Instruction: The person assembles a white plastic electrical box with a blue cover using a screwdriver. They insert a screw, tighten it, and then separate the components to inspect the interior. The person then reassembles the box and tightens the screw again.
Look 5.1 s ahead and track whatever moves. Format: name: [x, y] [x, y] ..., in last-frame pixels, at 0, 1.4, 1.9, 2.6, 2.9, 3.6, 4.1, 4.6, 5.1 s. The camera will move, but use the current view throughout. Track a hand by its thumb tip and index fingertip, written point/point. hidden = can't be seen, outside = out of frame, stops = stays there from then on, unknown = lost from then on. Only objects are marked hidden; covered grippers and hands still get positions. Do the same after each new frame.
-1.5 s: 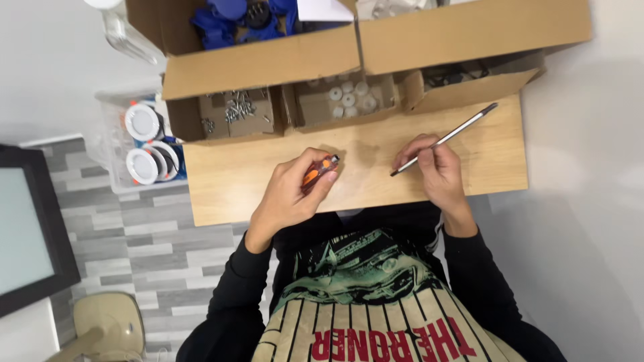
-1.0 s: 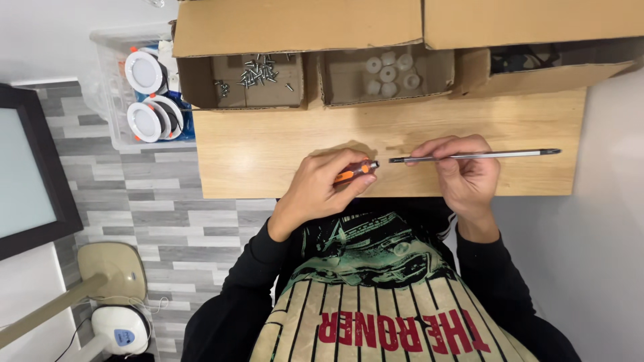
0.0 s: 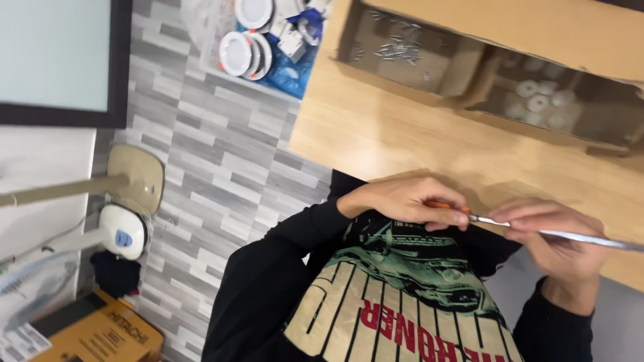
orange screwdriver handle: [445, 207] hidden [605, 236] [607, 242] stops
metal screwdriver shaft: [558, 234] [528, 180] [505, 170] [549, 185] stops
white electrical box with blue cover: hidden hidden [271, 34] [449, 178] [495, 201] [490, 192] stops
translucent white rubber grommet: hidden hidden hidden [426, 170] [474, 195] [468, 191] stops
left hand: [461, 224]/[465, 230] [305, 40]/[299, 15] [278, 43]/[265, 17] [440, 203]/[457, 172] [488, 223]/[512, 198] [491, 204]/[500, 189] [490, 208]/[499, 202] [492, 210]/[500, 194] [500, 209]/[512, 188]
right hand: [506, 231]/[512, 227] [548, 190]/[545, 191] [529, 180]/[528, 178] [456, 215]/[492, 185] [471, 212]/[509, 179] [472, 200]/[507, 170] stops

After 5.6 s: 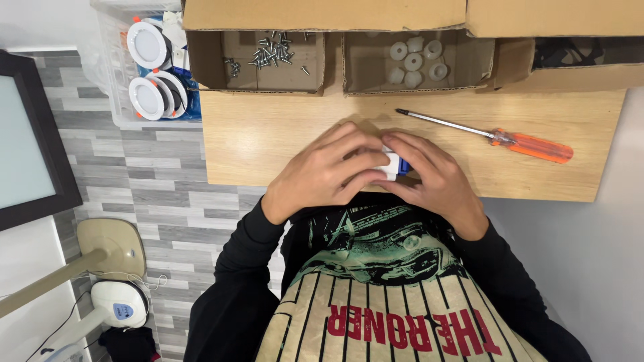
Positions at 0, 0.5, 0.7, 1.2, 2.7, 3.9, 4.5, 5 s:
orange screwdriver handle: [536, 147] [536, 147] [536, 147] [536, 147] [530, 153] [533, 173] [527, 172] [526, 178]
metal screwdriver shaft: [444, 123] [444, 123] [444, 123] [444, 123] [445, 125] [429, 159] stops
white electrical box with blue cover: [386, 164] [385, 163] [388, 163] [385, 163] [375, 153] [359, 139] stops
translucent white rubber grommet: [373, 163] [373, 162] [373, 154] hidden [362, 47] stops
left hand: [384, 173]/[392, 163] [372, 171]/[400, 173] [391, 176]/[397, 161] [383, 129]/[376, 120] [394, 174]/[396, 151] [376, 156]/[377, 134] stops
right hand: [374, 174]/[385, 138] [373, 174]/[384, 138] [376, 175]/[389, 139] [375, 177]/[388, 139] [511, 157]/[531, 144] [530, 175]/[528, 160] [505, 183]/[519, 171] [517, 178]/[521, 166]

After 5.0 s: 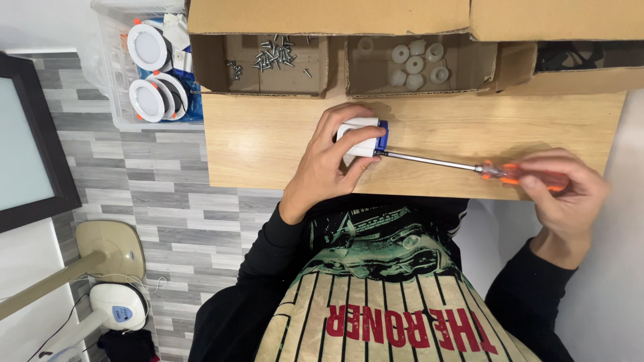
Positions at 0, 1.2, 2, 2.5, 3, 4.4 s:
right hand: [520, 175]/[524, 163] [539, 158]/[522, 168] [526, 165]/[522, 157] [520, 184]/[530, 149] [518, 176]/[533, 167] [539, 166]/[537, 162]

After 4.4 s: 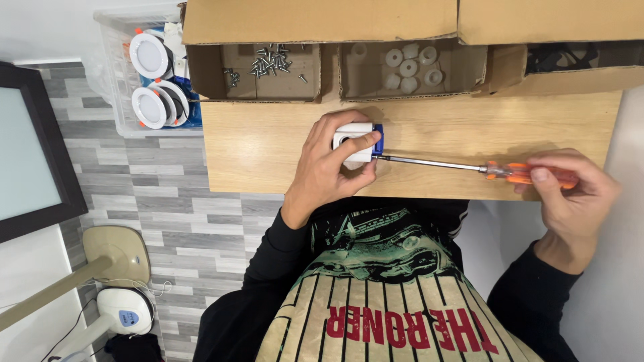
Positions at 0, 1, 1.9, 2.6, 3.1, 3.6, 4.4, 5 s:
orange screwdriver handle: [531, 174] [529, 170] [541, 170] [567, 167] [563, 180] [557, 173] [530, 181] [526, 178]
metal screwdriver shaft: [432, 163] [431, 161] [441, 165] [463, 144] [447, 187] [445, 169] [432, 171] [431, 172]
white electrical box with blue cover: [358, 142] [357, 141] [359, 141] [359, 141] [365, 148] [368, 154] stops
left hand: [374, 157]/[378, 135] [372, 157]/[374, 131] [353, 147]/[351, 149] [366, 170]/[353, 154] [378, 168]/[373, 136] [387, 169]/[386, 145] [387, 174]/[388, 145] [388, 176]/[389, 145]
right hand: [534, 165]/[533, 162] [515, 179]/[534, 173] [532, 185]/[552, 183] [568, 183]/[584, 164] [580, 182]/[576, 170] [577, 175]/[573, 165] [540, 176]/[533, 176] [528, 188]/[530, 153]

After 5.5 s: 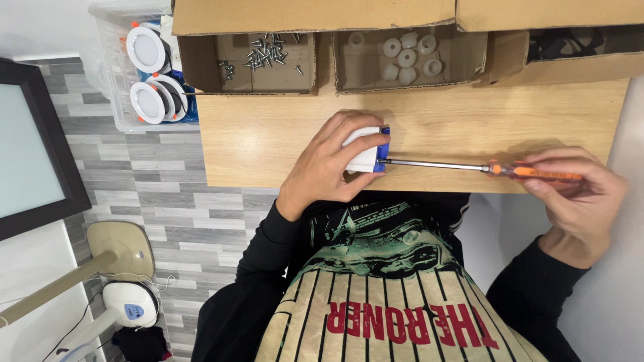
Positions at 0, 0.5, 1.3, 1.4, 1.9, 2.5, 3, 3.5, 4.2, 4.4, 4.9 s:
orange screwdriver handle: [535, 172] [530, 177] [535, 174] [536, 175] [534, 179] [542, 173] [540, 175] [535, 178] [548, 176] [552, 178] [566, 177]
metal screwdriver shaft: [434, 165] [433, 167] [433, 166] [434, 165] [435, 168] [439, 166] [436, 166] [435, 167] [442, 165] [444, 164] [457, 169]
small silver screw: [379, 161] [380, 161] [380, 161] [380, 161] [382, 160] [382, 160] [383, 159] [383, 160] [386, 158] [388, 157] [293, 96]
left hand: [388, 169]/[387, 140] [387, 168]/[387, 139] [387, 169]/[386, 139] [387, 169]/[386, 139] [388, 167]/[387, 138] [389, 164]/[388, 137] [390, 168]/[388, 137] [381, 161]/[387, 136] [387, 156]/[386, 136] [390, 162]/[386, 154] [296, 98]/[285, 98]
right hand: [521, 181]/[536, 164] [533, 164]/[527, 161] [531, 165]/[533, 160] [527, 174]/[541, 167] [543, 157]/[521, 163] [524, 187]/[540, 162] [532, 174]/[540, 160] [531, 172]/[525, 154] [529, 186]/[552, 176] [534, 188]/[557, 179] [557, 188]/[579, 181]

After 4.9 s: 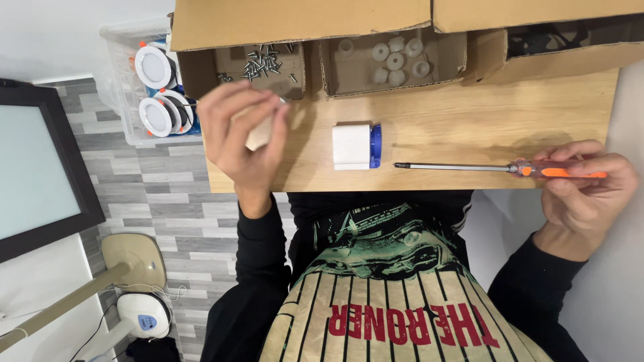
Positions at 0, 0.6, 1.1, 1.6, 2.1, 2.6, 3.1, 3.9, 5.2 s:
orange screwdriver handle: [560, 170] [593, 157] [572, 160] [559, 159] [549, 163] [548, 164] [537, 174] [528, 176] [528, 176]
metal screwdriver shaft: [453, 167] [502, 132] [458, 154] [444, 154] [438, 161] [437, 162] [436, 166] stops
left hand: [285, 102]/[275, 102] [342, 141]/[330, 139] [377, 169]/[369, 123] [378, 160]/[372, 142] [382, 164]/[375, 149] [382, 163]/[380, 149] [381, 163]/[386, 146] stops
right hand: [552, 182]/[574, 174] [586, 174]/[613, 160] [589, 160]/[592, 151] [584, 162]/[575, 150] [568, 170]/[562, 152] [568, 169]/[560, 154] [544, 169]/[539, 166] [532, 165]/[525, 161] [534, 182]/[520, 157]

